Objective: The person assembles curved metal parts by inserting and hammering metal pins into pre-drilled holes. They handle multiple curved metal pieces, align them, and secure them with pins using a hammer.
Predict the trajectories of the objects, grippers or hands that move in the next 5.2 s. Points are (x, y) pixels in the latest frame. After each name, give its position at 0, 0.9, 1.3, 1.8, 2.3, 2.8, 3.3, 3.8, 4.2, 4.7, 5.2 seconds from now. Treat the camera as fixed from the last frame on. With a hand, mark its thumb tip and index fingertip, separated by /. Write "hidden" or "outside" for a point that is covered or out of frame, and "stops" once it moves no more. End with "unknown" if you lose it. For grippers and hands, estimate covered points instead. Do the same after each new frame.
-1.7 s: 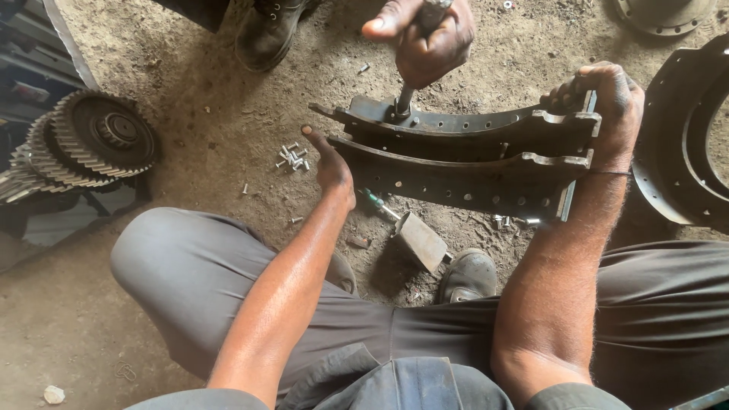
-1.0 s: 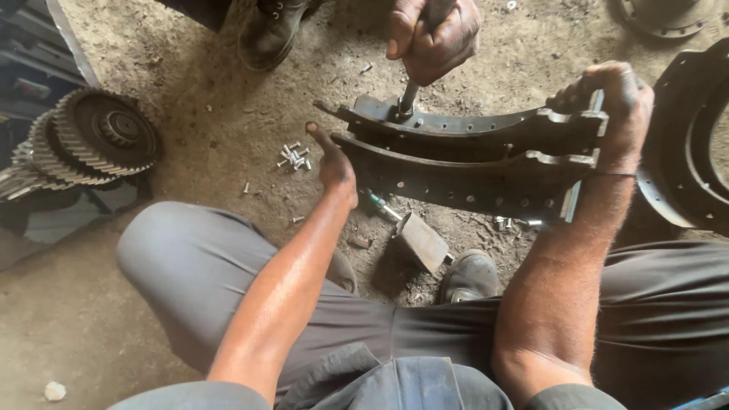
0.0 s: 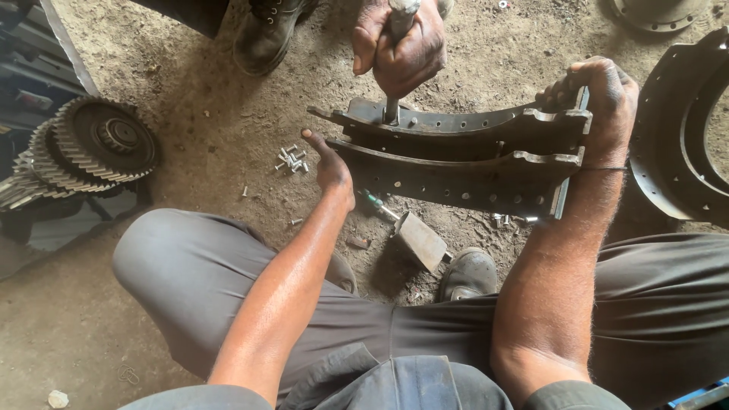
curved metal brake shoe: (453, 155) (452, 154) (450, 154) (452, 153) (451, 155) (453, 156) (456, 156) (449, 160) (446, 163) (450, 163) (428, 158)
left hand: (307, 134)/(326, 158) (309, 133)/(326, 157) (307, 132)/(331, 158) (309, 132)/(331, 158) (307, 131)/(327, 156) (306, 132)/(325, 158) (304, 137)/(315, 150) (286, 136)/(336, 142) (296, 139)/(349, 135) (355, 164)/(379, 159) (345, 139)/(351, 142)
right hand: (588, 66)/(575, 81) (582, 69)/(570, 80) (577, 67)/(566, 81) (582, 68)/(568, 80) (581, 69)/(568, 81) (583, 72)/(572, 87) (594, 72)/(582, 91) (591, 72)/(578, 89) (593, 79)/(568, 94) (582, 98)/(568, 113) (551, 117)/(540, 131)

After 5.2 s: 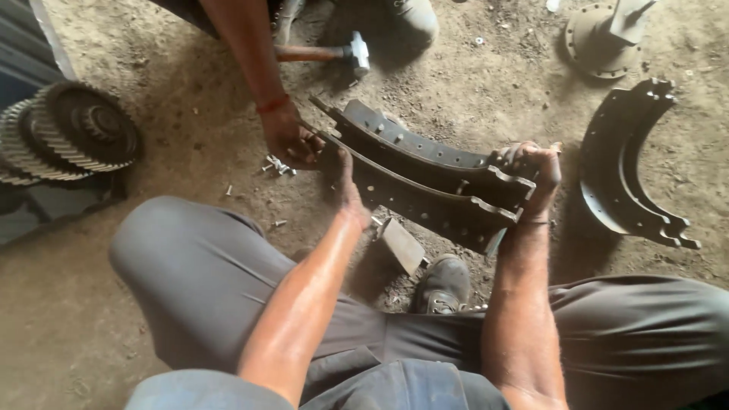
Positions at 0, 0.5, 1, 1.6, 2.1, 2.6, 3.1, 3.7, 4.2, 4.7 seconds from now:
curved metal brake shoe: (424, 180) (437, 180) (423, 178) (426, 182) (419, 180) (418, 182) (416, 178) (419, 171) (422, 171) (406, 170)
left hand: (346, 156)/(346, 158) (372, 158)/(368, 148) (382, 174)/(380, 184) (384, 175)/(373, 188) (385, 175)/(381, 172) (391, 173)/(385, 169) (391, 165)/(379, 154) (395, 165)/(386, 151) (393, 156)/(373, 150) (351, 137)/(361, 132)
right hand: (538, 153)/(527, 164) (564, 190)/(551, 195) (540, 216)/(527, 220) (542, 226)/(526, 225) (472, 239)/(480, 237) (481, 248)/(464, 258) (469, 240)/(457, 256) (476, 223)/(466, 237) (477, 222)/(474, 230) (447, 222)/(449, 231)

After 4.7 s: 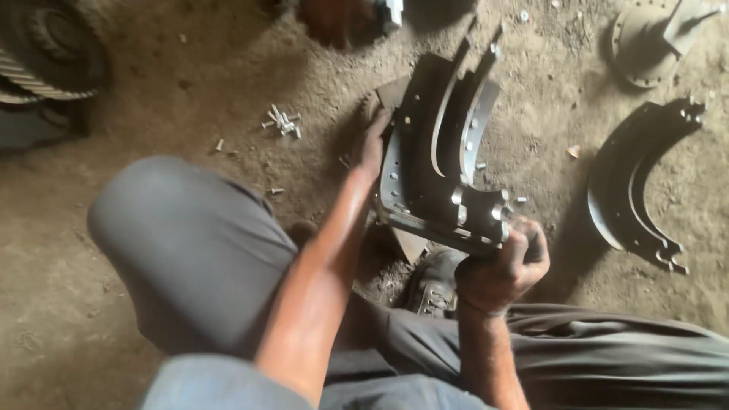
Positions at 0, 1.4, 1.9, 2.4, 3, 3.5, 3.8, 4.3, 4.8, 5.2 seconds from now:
curved metal brake shoe: (444, 154) (407, 162) (405, 153) stops
left hand: (382, 104)/(390, 99) (308, 66)/(317, 89) (315, 35)/(322, 58) (317, 35)/(322, 58) (319, 38)/(326, 61) (313, 37)/(320, 62) (316, 36)/(321, 61) (319, 44)/(324, 68) stops
right hand: (496, 224)/(497, 235) (491, 135)/(476, 146) (491, 131)/(476, 144) (489, 131)/(473, 147) (489, 131)/(474, 149) (485, 131)/(471, 152) (485, 132)/(470, 153) (502, 134)/(476, 138) (512, 133)/(481, 134) (517, 135)/(481, 134)

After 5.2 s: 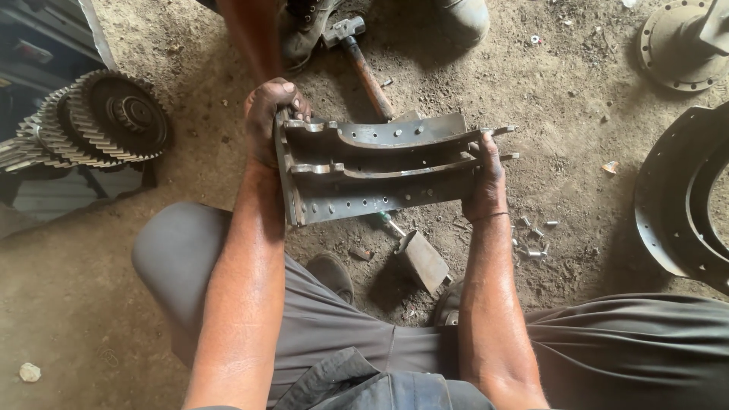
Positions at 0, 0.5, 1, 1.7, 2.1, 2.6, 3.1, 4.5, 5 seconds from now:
curved metal brake shoe: (380, 165) (380, 166) (382, 166) (385, 165) (391, 165) (428, 158) (448, 162) (431, 160) (431, 160)
left hand: (283, 85)/(293, 104) (285, 85)/(294, 102) (284, 84)/(294, 102) (292, 80)/(298, 99) (305, 87)/(308, 103) (314, 104)/(319, 117) (342, 110)/(345, 121) (338, 107)/(343, 114) (339, 107)/(339, 110)
right hand: (489, 138)/(467, 142) (487, 146)/(453, 141) (486, 139)/(456, 139) (483, 144)/(456, 143) (486, 149)/(464, 145) (537, 159)/(528, 143) (554, 163)/(552, 148) (543, 147)/(546, 139) (543, 147)/(544, 140)

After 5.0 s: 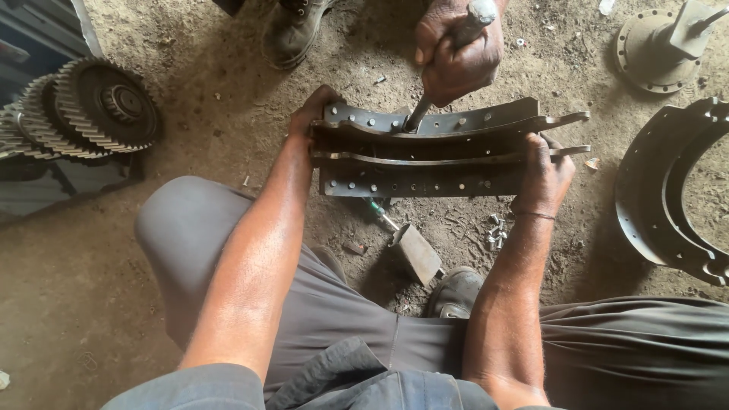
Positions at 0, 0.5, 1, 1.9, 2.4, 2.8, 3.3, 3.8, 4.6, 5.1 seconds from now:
left hand: (337, 97)/(336, 101) (332, 92)/(336, 98) (335, 94)/(337, 100) (334, 92)/(335, 96) (334, 93)/(336, 98) (333, 90)/(334, 95) (333, 91)/(334, 95) (331, 90)/(337, 92) (322, 101)/(326, 94) (319, 106)/(320, 99)
right hand: (535, 137)/(536, 131) (532, 138)/(536, 132) (533, 138)/(535, 132) (532, 137)/(534, 131) (534, 138)/(535, 130) (533, 137)/(536, 130) (534, 136)/(536, 129) (535, 136)/(535, 128) (553, 139)/(552, 123) (550, 137)/(549, 122)

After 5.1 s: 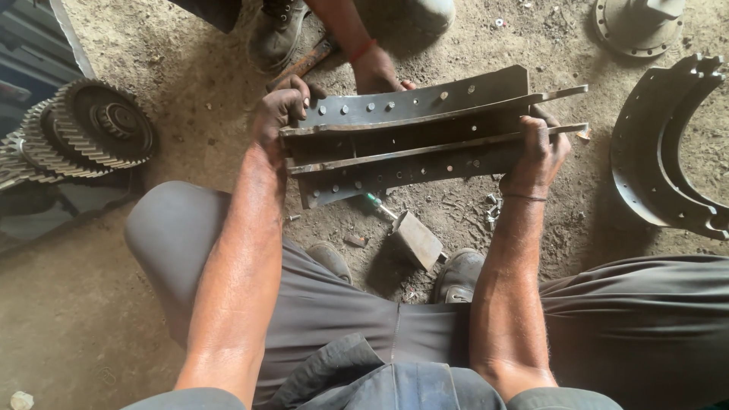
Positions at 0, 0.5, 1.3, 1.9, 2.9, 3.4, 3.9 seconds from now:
curved metal brake shoe: (416, 136) (413, 135) (411, 132) (404, 140) stops
left hand: (298, 109)/(298, 102) (291, 101)/(293, 102) (286, 97)/(287, 97) (288, 101)/(292, 103) (296, 92)/(296, 95) (294, 85)/(300, 90) (294, 84)/(302, 88)
right hand: (533, 117)/(531, 102) (533, 118)/(531, 103) (537, 115)/(532, 100) (519, 117)/(516, 114) (519, 109)/(508, 111) (512, 106)/(503, 115) (507, 107)/(499, 110)

